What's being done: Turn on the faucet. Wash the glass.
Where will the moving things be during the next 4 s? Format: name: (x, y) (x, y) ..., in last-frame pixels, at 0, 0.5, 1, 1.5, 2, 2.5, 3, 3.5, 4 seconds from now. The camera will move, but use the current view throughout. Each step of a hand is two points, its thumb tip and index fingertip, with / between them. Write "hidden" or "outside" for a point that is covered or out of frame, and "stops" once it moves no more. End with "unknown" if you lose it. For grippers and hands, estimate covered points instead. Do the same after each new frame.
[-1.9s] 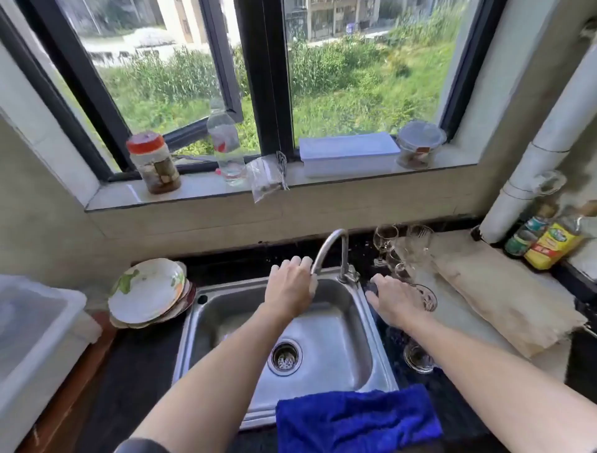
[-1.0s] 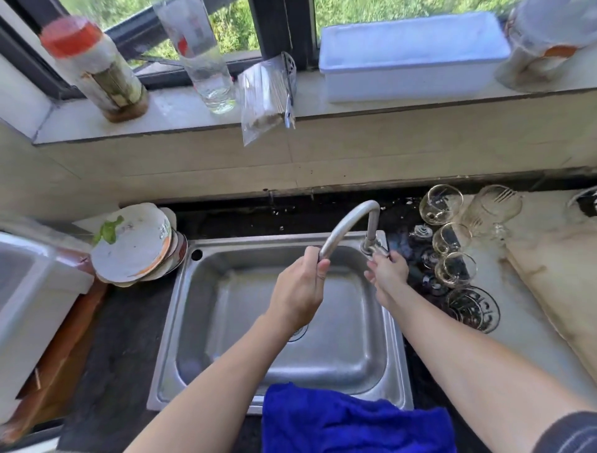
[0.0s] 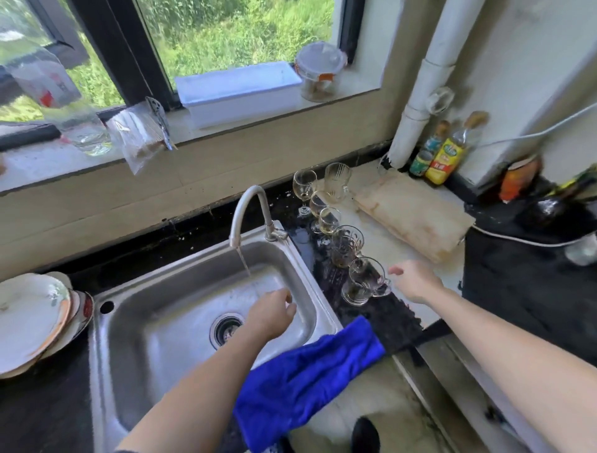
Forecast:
clear glass mug with handle: (364, 280) (352, 290) (258, 289) (239, 287) (232, 293) (235, 286) (231, 284) stops
left hand: (292, 299)/(288, 299) (286, 338)/(282, 339) (245, 326)/(245, 333) (223, 288)/(238, 286) (216, 295)/(224, 292) (220, 289)/(232, 283) (217, 287)/(235, 286) (210, 287)/(231, 287) (211, 286)/(232, 283)
right hand: (395, 280)/(389, 274) (364, 293)/(378, 301) (270, 289)/(280, 298) (251, 269)/(256, 280) (249, 270)/(248, 271) (251, 263)/(249, 264) (248, 261)/(251, 264) (233, 259)/(242, 261) (233, 256)/(239, 258)

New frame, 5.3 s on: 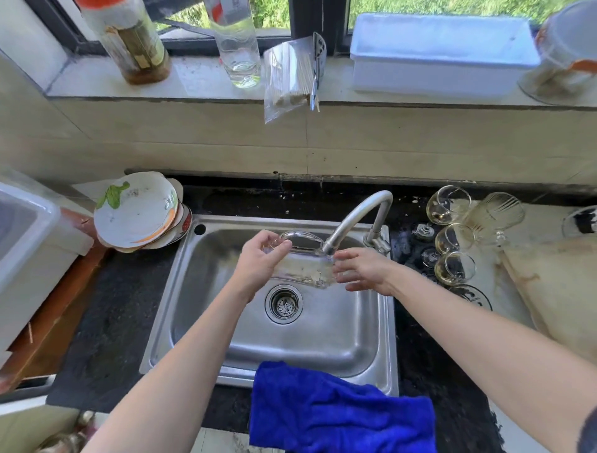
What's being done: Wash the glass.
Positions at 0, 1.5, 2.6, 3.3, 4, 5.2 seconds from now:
clear glass mug with handle: (302, 264) (321, 247) (313, 257) (307, 260) (310, 255) (307, 259)
left hand: (290, 242)/(284, 246) (310, 231)/(313, 240) (311, 232)/(316, 246) (302, 239)/(310, 247) (293, 248)/(311, 251) (292, 239)/(312, 255)
right hand: (334, 267)/(331, 260) (348, 264)/(341, 251) (333, 269)/(316, 257) (332, 287)/(320, 277) (317, 271)/(310, 260) (312, 276)/(320, 269)

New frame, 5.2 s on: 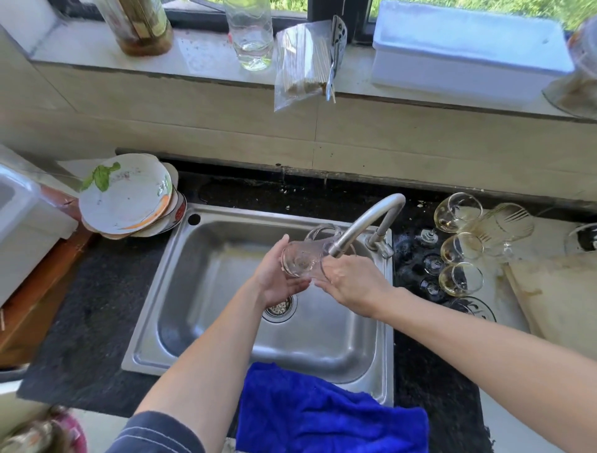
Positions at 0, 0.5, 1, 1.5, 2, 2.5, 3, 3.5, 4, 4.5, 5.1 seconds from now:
clear glass mug with handle: (308, 259) (306, 257) (307, 263) (306, 264) (299, 262) (302, 257) (334, 282) (340, 274) (332, 280) (331, 272) (335, 263)
left hand: (293, 237)/(313, 255) (300, 238)/(306, 247) (303, 239)/(307, 257) (296, 241)/(305, 255) (285, 243)/(296, 258) (291, 257)/(302, 261) (311, 235)/(326, 245) (311, 241)/(309, 255) (319, 258)/(304, 257) (317, 256)/(317, 263) (315, 253)/(317, 261)
right hand: (314, 278)/(322, 271) (338, 283)/(323, 273) (330, 286)/(322, 280) (333, 288)/(306, 275) (324, 298)/(310, 264) (330, 261)/(341, 244) (347, 264)/(350, 276) (351, 256)/(348, 266) (337, 256)/(336, 258) (340, 241)/(343, 239) (338, 236)/(354, 230)

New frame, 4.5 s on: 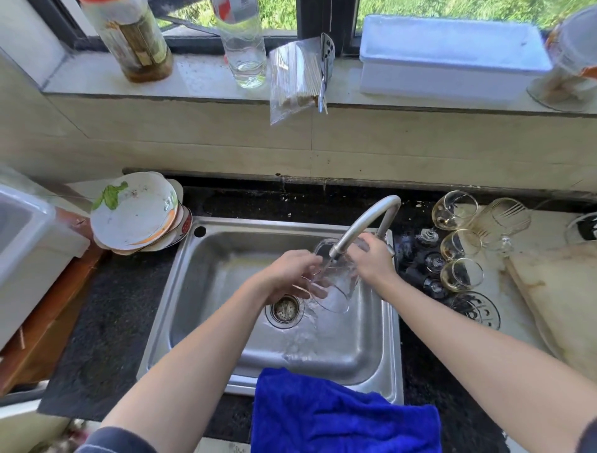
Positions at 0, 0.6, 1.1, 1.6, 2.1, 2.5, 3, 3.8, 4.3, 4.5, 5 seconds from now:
clear glass mug with handle: (334, 276) (338, 267) (364, 268) (358, 273) (338, 274) (321, 266) (333, 271) (342, 272) (340, 278) (335, 291) (329, 266)
left hand: (319, 260)/(320, 267) (318, 258)/(320, 266) (337, 255)/(347, 251) (329, 258)/(335, 262) (316, 252)/(320, 260) (294, 256)/(300, 263) (305, 261)/(308, 270) (314, 255)/(318, 263) (325, 259)/(318, 267) (320, 258)/(316, 273) (298, 259)/(303, 267)
right hand: (340, 244)/(344, 243) (339, 240)/(354, 233) (363, 245)/(382, 231) (355, 253)/(370, 239) (329, 250)/(356, 228) (317, 259)/(324, 254) (341, 229)/(330, 240) (332, 241)/(335, 240) (348, 243)/(332, 266) (363, 227)/(335, 246) (338, 230)/(324, 247)

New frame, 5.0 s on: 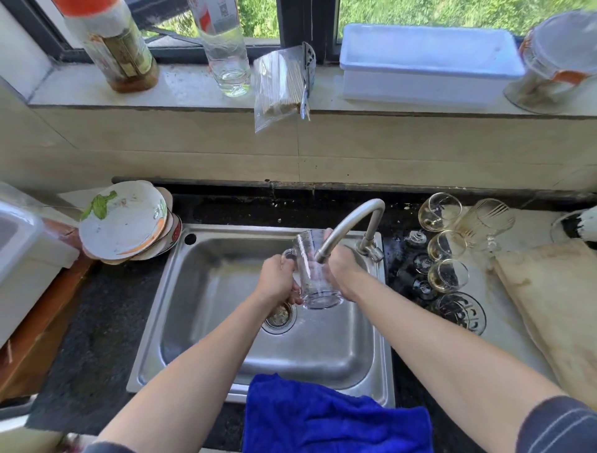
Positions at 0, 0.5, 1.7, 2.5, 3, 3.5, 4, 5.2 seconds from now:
clear glass mug with handle: (317, 270) (311, 274) (298, 277) (340, 290) (341, 289) (337, 292) (315, 282) (313, 278)
left hand: (286, 263)/(291, 272) (284, 264)/(291, 276) (280, 255)/(279, 270) (314, 253)/(316, 267) (307, 251)/(314, 271) (316, 274)/(320, 278) (298, 267)/(304, 279) (284, 270)/(292, 277)
right hand: (325, 234)/(311, 252) (311, 249)/(306, 254) (306, 321)/(289, 307) (341, 262)/(342, 259) (326, 274)/(339, 256) (332, 307)/(334, 277) (309, 271)/(318, 251) (346, 262)/(326, 293)

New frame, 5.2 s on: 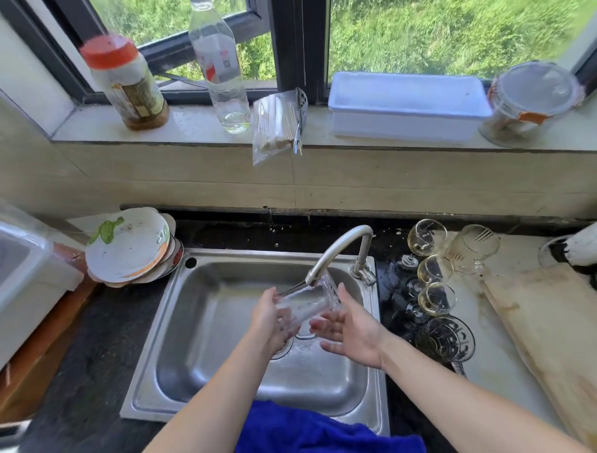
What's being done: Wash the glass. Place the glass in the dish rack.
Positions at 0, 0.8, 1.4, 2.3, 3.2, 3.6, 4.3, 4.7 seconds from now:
clear glass mug with handle: (306, 301) (405, 356) hidden hidden hidden hidden hidden hidden
left hand: (279, 292)/(286, 300) (359, 338)/(350, 346) outside unknown
right hand: (337, 285)/(318, 315) (391, 367)/(409, 403) unknown

